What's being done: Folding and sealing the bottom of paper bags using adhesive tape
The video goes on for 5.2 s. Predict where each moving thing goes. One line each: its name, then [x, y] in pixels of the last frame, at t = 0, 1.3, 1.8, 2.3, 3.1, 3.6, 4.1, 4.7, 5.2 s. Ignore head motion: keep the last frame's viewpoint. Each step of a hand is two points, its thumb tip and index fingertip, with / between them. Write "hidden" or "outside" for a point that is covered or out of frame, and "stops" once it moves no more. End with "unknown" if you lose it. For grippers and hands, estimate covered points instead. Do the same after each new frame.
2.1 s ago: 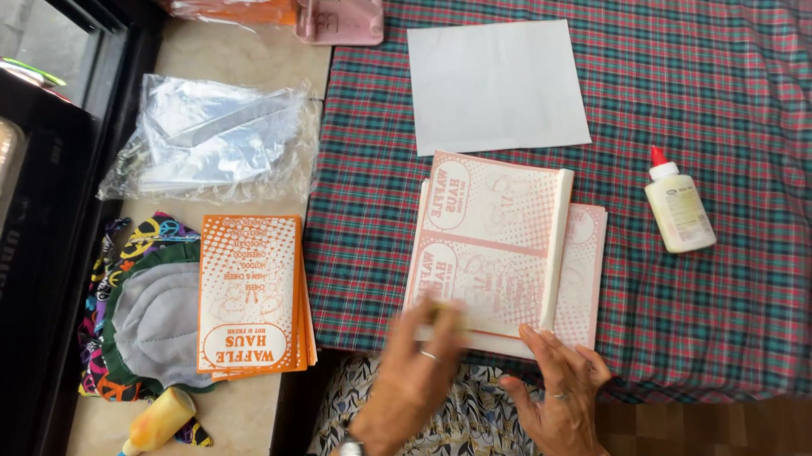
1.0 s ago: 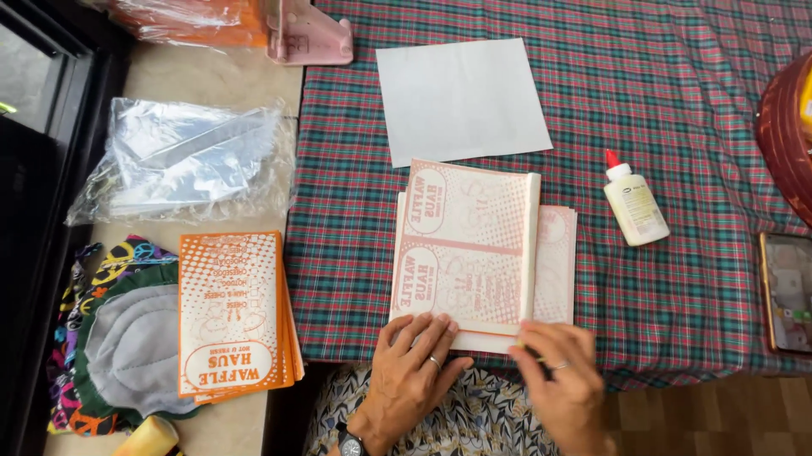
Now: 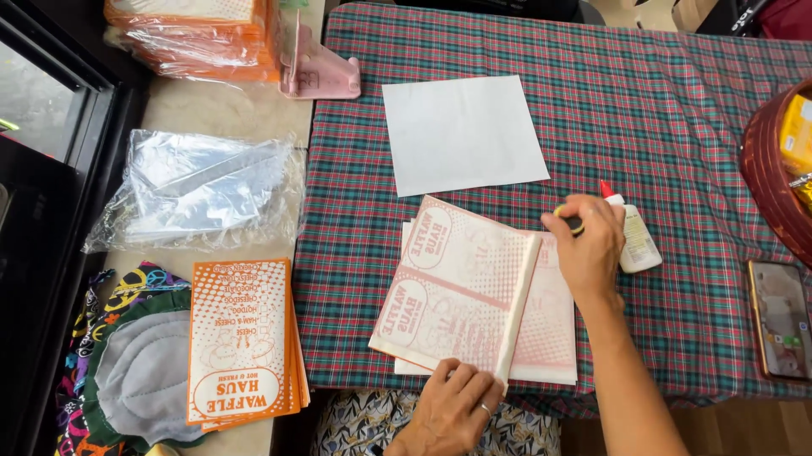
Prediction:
orange and white Waffle Haus paper bag: [457, 286] [484, 344] [478, 358] [482, 358] [523, 340] [505, 284] stops
left hand: [498, 386]/[500, 380] [501, 303]/[504, 294] [494, 293]/[491, 296] [505, 315]/[497, 309] [541, 309]/[541, 306] [469, 349]/[470, 342] [470, 345]/[470, 336] [470, 328]/[479, 296] [470, 335]/[475, 269]
right hand: [542, 212]/[561, 213] [544, 361]/[532, 325] [548, 378]/[550, 370] [550, 377]/[554, 370] [574, 343]/[587, 329] [521, 366]/[520, 359] [524, 362]/[515, 353] stops

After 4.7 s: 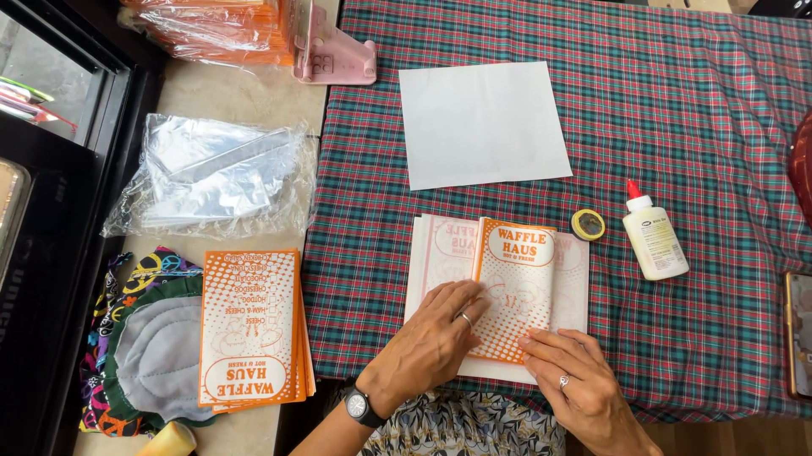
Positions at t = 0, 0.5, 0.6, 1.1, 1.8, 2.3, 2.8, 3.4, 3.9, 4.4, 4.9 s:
small yellow tape roll: [587, 224] [587, 224] [587, 224] [587, 224] [587, 224] [587, 224] [587, 224] [587, 224] [573, 287] [541, 358] [547, 345]
left hand: [476, 332]/[488, 300] [476, 338]/[485, 271] [476, 337]/[485, 270] [478, 337]/[487, 270] [483, 268]/[495, 243] [466, 281]/[484, 233] [471, 276]/[478, 262] [476, 353]/[479, 336] [477, 347]/[481, 340] [475, 348]/[480, 337] [463, 366]/[507, 344]
right hand: [531, 370]/[519, 360] [530, 369]/[519, 360] [529, 369]/[520, 361] [528, 369]/[521, 361] [527, 368]/[522, 361] [527, 371]/[523, 366] [523, 369]/[520, 363] [532, 365]/[530, 360] [557, 296]/[570, 277] [545, 360]/[550, 346] [527, 350]/[540, 328]

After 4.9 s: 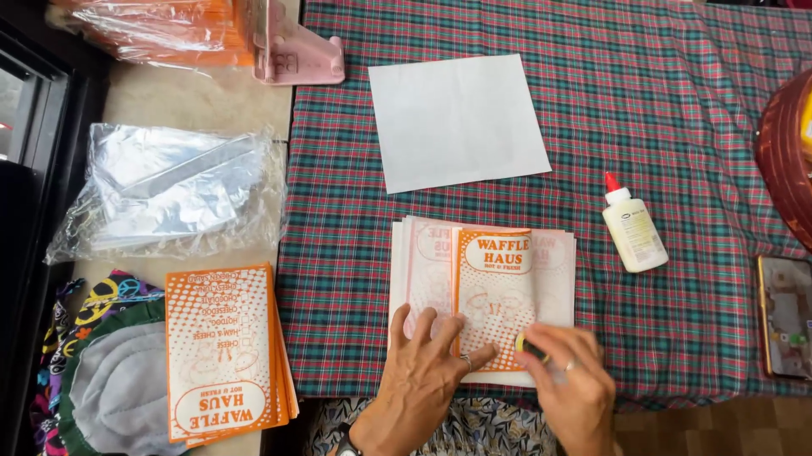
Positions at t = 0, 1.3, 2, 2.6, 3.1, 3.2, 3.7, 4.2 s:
orange and white Waffle Haus paper bag: [494, 299] [494, 299] [487, 294] [498, 297] [487, 335] [495, 348] [501, 333] [514, 361]
small yellow tape roll: [533, 345] [579, 355] [535, 364] [570, 363] [640, 335] [642, 332] [644, 355] [644, 355]
left hand: [449, 370]/[493, 346] [458, 353]/[463, 305] [456, 352]/[472, 346] [450, 357]/[469, 351] [468, 399]/[469, 388] [474, 404]/[472, 404] [493, 401]/[489, 380] outside/[495, 400]
right hand: [513, 350]/[525, 327] [552, 359]/[568, 338] [506, 363]/[524, 344] [540, 358]/[549, 347] [626, 322]/[644, 315] [624, 315]/[646, 316] [573, 367]/[594, 348] [564, 400]/[556, 390]

